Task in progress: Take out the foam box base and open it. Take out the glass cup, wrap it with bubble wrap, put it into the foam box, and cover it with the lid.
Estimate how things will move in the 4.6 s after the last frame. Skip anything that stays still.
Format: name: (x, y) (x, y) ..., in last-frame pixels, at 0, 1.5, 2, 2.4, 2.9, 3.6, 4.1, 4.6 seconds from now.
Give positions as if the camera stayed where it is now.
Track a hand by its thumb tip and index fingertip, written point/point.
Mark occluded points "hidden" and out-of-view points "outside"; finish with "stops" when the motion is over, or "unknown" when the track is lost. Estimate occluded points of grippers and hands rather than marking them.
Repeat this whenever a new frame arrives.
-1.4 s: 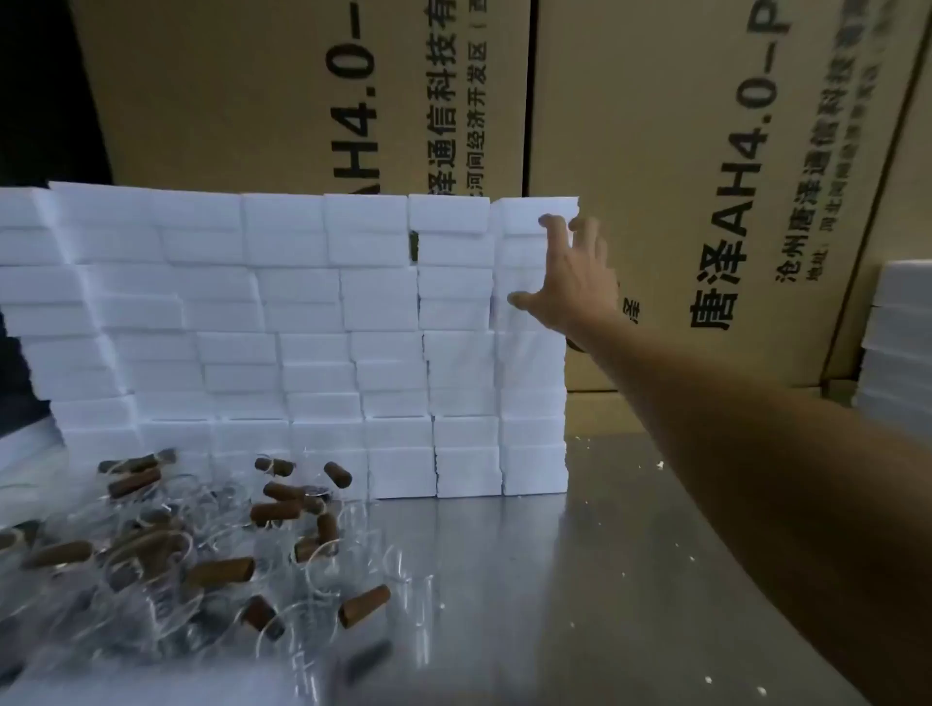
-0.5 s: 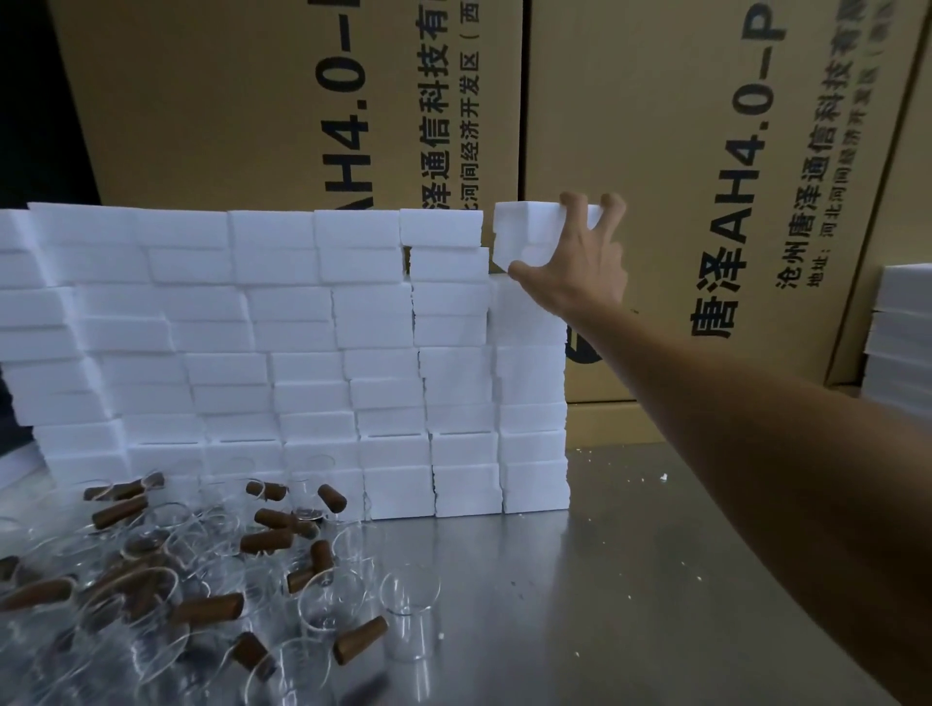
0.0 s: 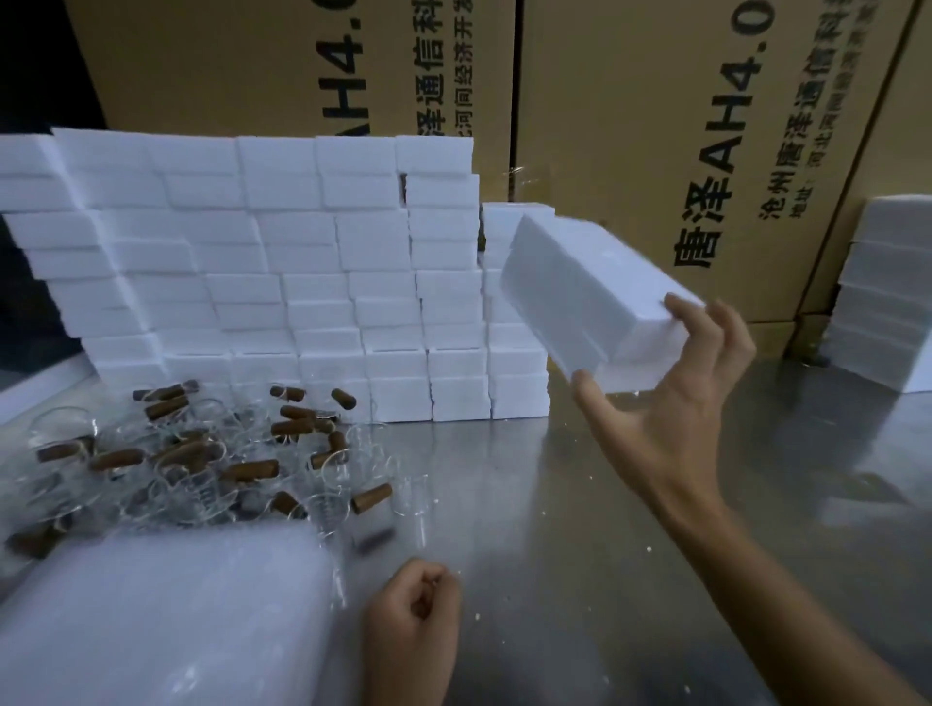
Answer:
white foam box base: (580, 323) (491, 656) stops
white foam box lid: (607, 281) (476, 576) (474, 590) (469, 577) (462, 585) (442, 584) stops
glass cup with wooden handle: (411, 488) (411, 488) (411, 488) (411, 488) (411, 488) (411, 488) (399, 470) (421, 475)
left hand: (449, 580)/(457, 591) (399, 577)/(424, 569) (391, 556)/(379, 633) (391, 566)/(380, 520) (412, 580)/(392, 552) (403, 574)/(403, 567) (405, 575)/(409, 573) (394, 569)/(403, 567)
right hand: (581, 374)/(666, 303) (565, 526)/(557, 498) (551, 536)/(556, 562) (556, 552)/(544, 520) (545, 561)/(536, 540) (400, 512)/(408, 473) (356, 507)/(393, 459) (413, 466)/(417, 473)

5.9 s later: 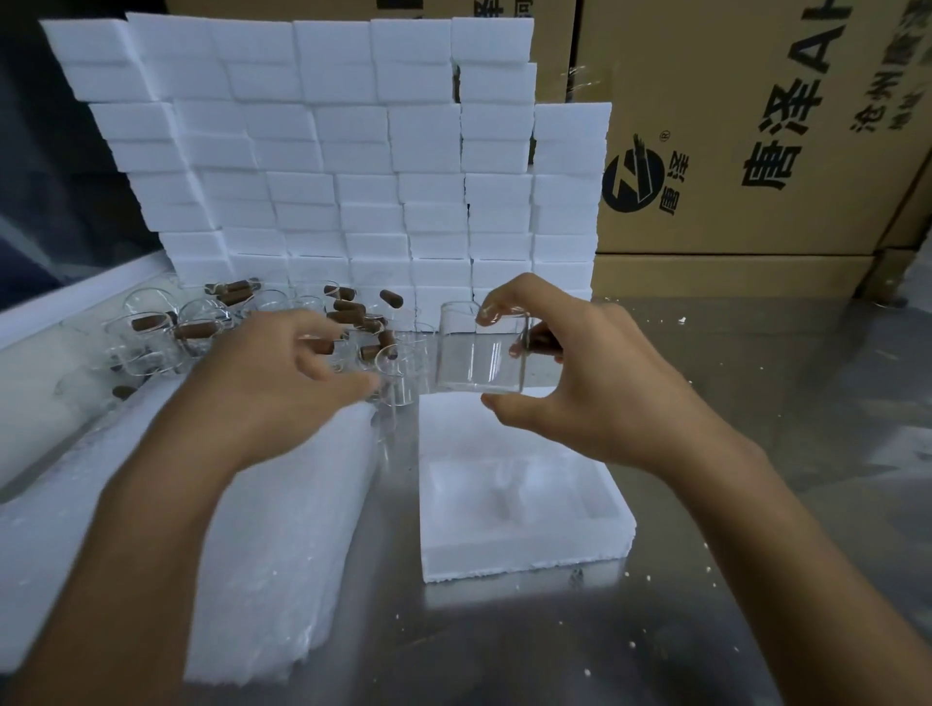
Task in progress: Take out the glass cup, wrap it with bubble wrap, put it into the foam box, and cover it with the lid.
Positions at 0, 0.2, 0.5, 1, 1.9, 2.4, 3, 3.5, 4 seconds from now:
glass cup with wooden handle: (482, 348) (483, 350) (494, 348) (505, 351) (524, 334) (524, 321) (528, 300) (509, 321) (505, 350)
bubble wrap bag: (226, 517) (214, 517) (220, 496) (245, 449) (274, 478) (275, 462) (365, 326) (387, 303) (415, 315)
left hand: (387, 377)/(352, 332) (322, 378)/(283, 386) (311, 405)/(289, 419) (276, 330)/(278, 293) (410, 374)/(406, 414) (381, 420)/(401, 365) (423, 424)/(465, 312) (445, 404)/(478, 263) (442, 418)/(504, 273)
right hand: (480, 397)/(480, 316) (482, 400)/(479, 323) (495, 398)/(488, 302) (479, 404)/(503, 289) (479, 391)/(524, 279) (510, 303)/(507, 314) (572, 229)/(480, 318) (529, 270)/(479, 323) (518, 330)/(498, 310)

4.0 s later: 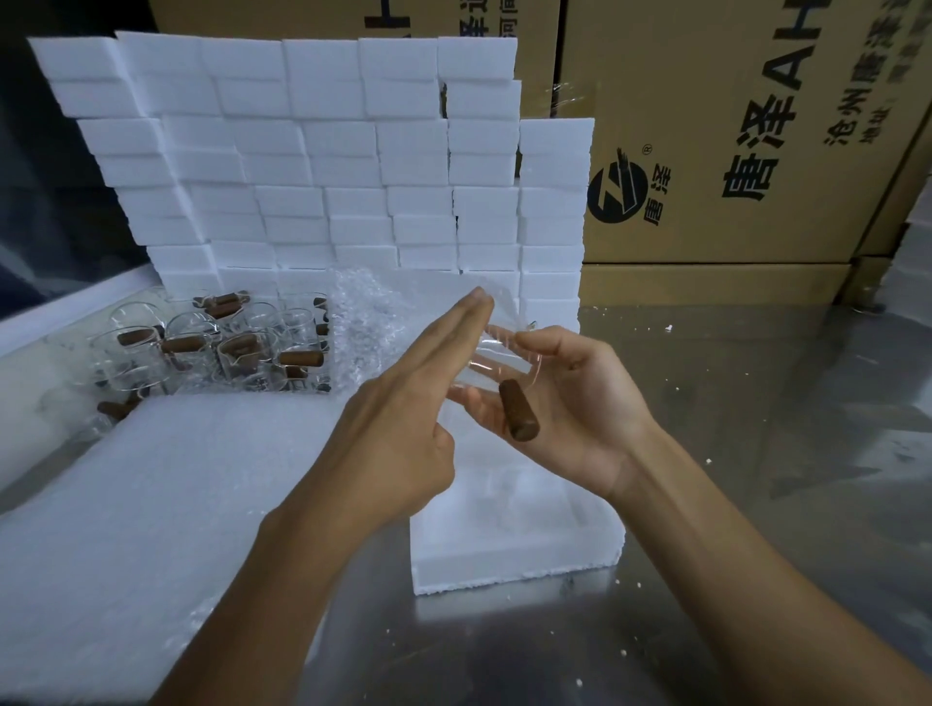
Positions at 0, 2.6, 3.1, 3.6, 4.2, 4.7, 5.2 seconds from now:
glass cup with wooden handle: (492, 360) (429, 358) (430, 359) (420, 368) (431, 358) (480, 367) (462, 397)
bubble wrap bag: (400, 328) (498, 391) (501, 392) (489, 391) (460, 303) (495, 296) (466, 318)
left hand: (430, 429)/(489, 285) (431, 362)/(420, 326) (449, 341)/(418, 311) (430, 323)/(421, 332) (419, 326)/(407, 335) (486, 362)/(474, 350) (473, 346)/(460, 331)

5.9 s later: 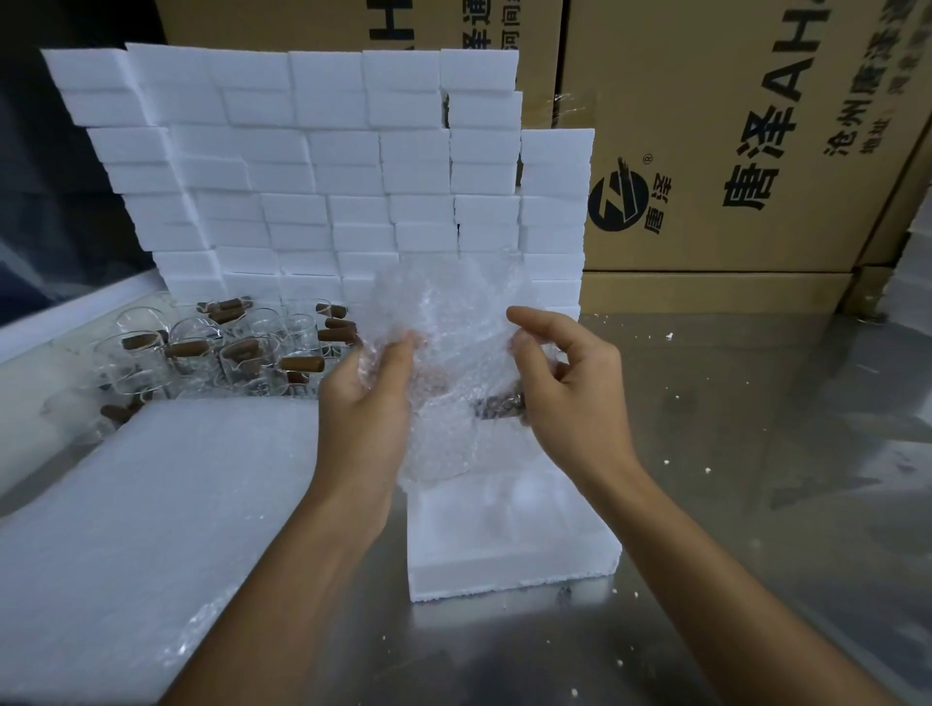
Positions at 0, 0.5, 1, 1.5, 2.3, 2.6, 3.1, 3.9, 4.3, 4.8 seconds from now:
glass cup with wooden handle: (447, 426) (422, 431) (454, 436) (480, 429) (493, 410) (488, 412) (451, 384) (433, 393) (435, 427) (465, 383)
bubble wrap bag: (449, 364) (405, 377) (439, 385) (457, 391) (496, 394) (491, 401) (464, 366) (430, 387) (435, 421) (467, 379)
left hand: (405, 326)/(428, 331) (363, 301)/(384, 307) (394, 310)/(424, 323) (393, 334)/(365, 299) (549, 428)/(509, 447) (527, 420)/(488, 447) (490, 392)/(463, 359) (484, 423)/(441, 395) (466, 385)/(431, 396) (422, 354)/(451, 357)
right hand: (527, 334)/(509, 309) (466, 350)/(513, 417) (505, 329)/(555, 397) (523, 319)/(566, 381) (558, 309)/(581, 383) (547, 306)/(572, 382) (482, 340)/(494, 319) (427, 390)/(486, 444) (396, 501)/(416, 390) (445, 430)/(440, 367)

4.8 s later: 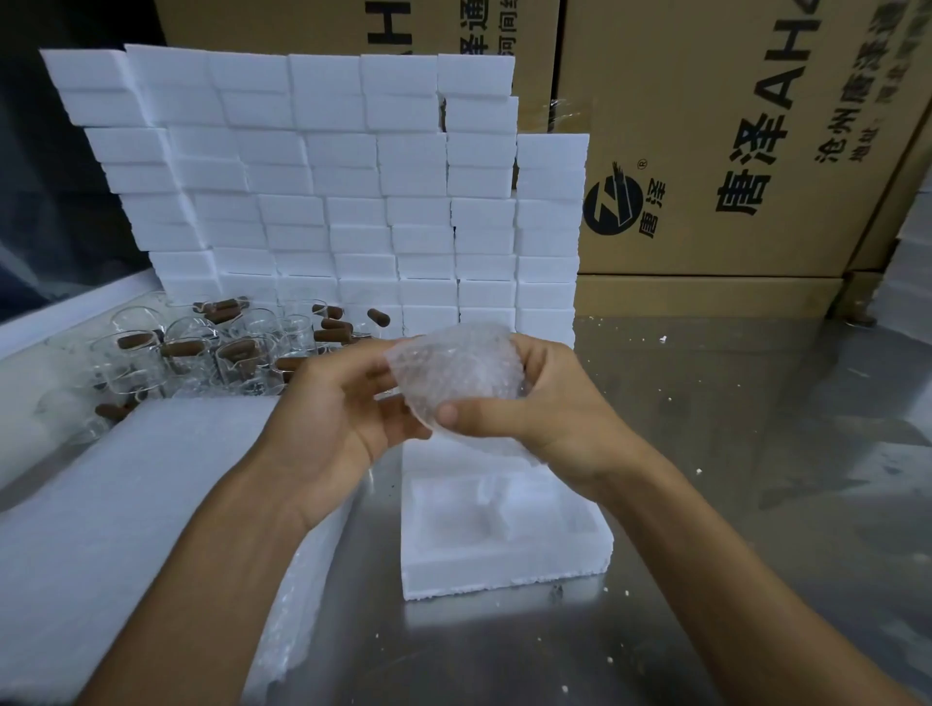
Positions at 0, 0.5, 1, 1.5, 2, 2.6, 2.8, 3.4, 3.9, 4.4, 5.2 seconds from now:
glass cup with wooden handle: (459, 383) (481, 393) (454, 377) (447, 368) (452, 359) (446, 368) (454, 387) (456, 487) (467, 493) (459, 473) (455, 477)
bubble wrap bag: (460, 378) (482, 390) (463, 374) (466, 366) (469, 355) (464, 364) (465, 384) (464, 481) (476, 489) (468, 471) (467, 475)
left hand: (416, 354)/(445, 358) (467, 393)/(479, 362) (441, 435)/(437, 341) (438, 437)/(432, 330) (438, 440)/(437, 302) (440, 423)/(431, 319) (447, 439)/(434, 343) (474, 527)/(463, 423) (483, 520)/(466, 439) (471, 485)/(420, 416) (461, 502)/(436, 437)
right hand: (438, 429)/(434, 367) (473, 431)/(440, 376) (445, 434)/(457, 350) (454, 415)/(464, 322) (457, 400)/(472, 303) (457, 408)/(475, 317) (528, 345)/(509, 343) (507, 459)/(498, 443) (521, 485)/(515, 471) (516, 463)/(521, 453) (530, 468)/(533, 470)

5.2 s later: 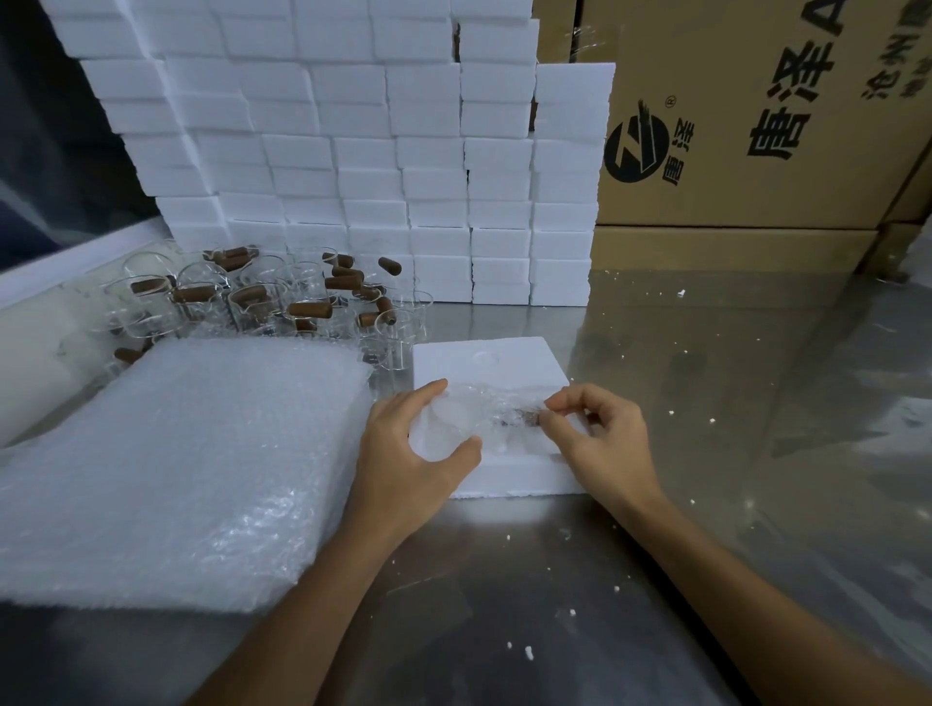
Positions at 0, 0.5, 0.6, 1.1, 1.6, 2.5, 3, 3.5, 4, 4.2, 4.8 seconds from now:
white foam box lid: (485, 362) (486, 360) (487, 355) (511, 388) (504, 398) (506, 389) (518, 395) (520, 396) (515, 397) (517, 397) (509, 395)
left hand: (474, 442)/(450, 381) (461, 408)/(424, 354) (454, 404)/(417, 343) (465, 418)/(419, 354) (436, 399)/(421, 384) (452, 397)/(434, 355) (477, 426)/(442, 385) (481, 441)/(436, 391) (460, 437)/(435, 381) (466, 439)/(439, 388) (450, 428)/(433, 366)
right hand: (543, 413)/(546, 413) (573, 386)/(569, 355) (589, 379)/(576, 350) (618, 361)/(605, 365) (586, 387)/(577, 389) (563, 402)/(555, 365) (576, 383)/(577, 337) (547, 434)/(574, 341) (545, 466)/(570, 365) (552, 463)/(571, 360) (568, 469)/(573, 362)

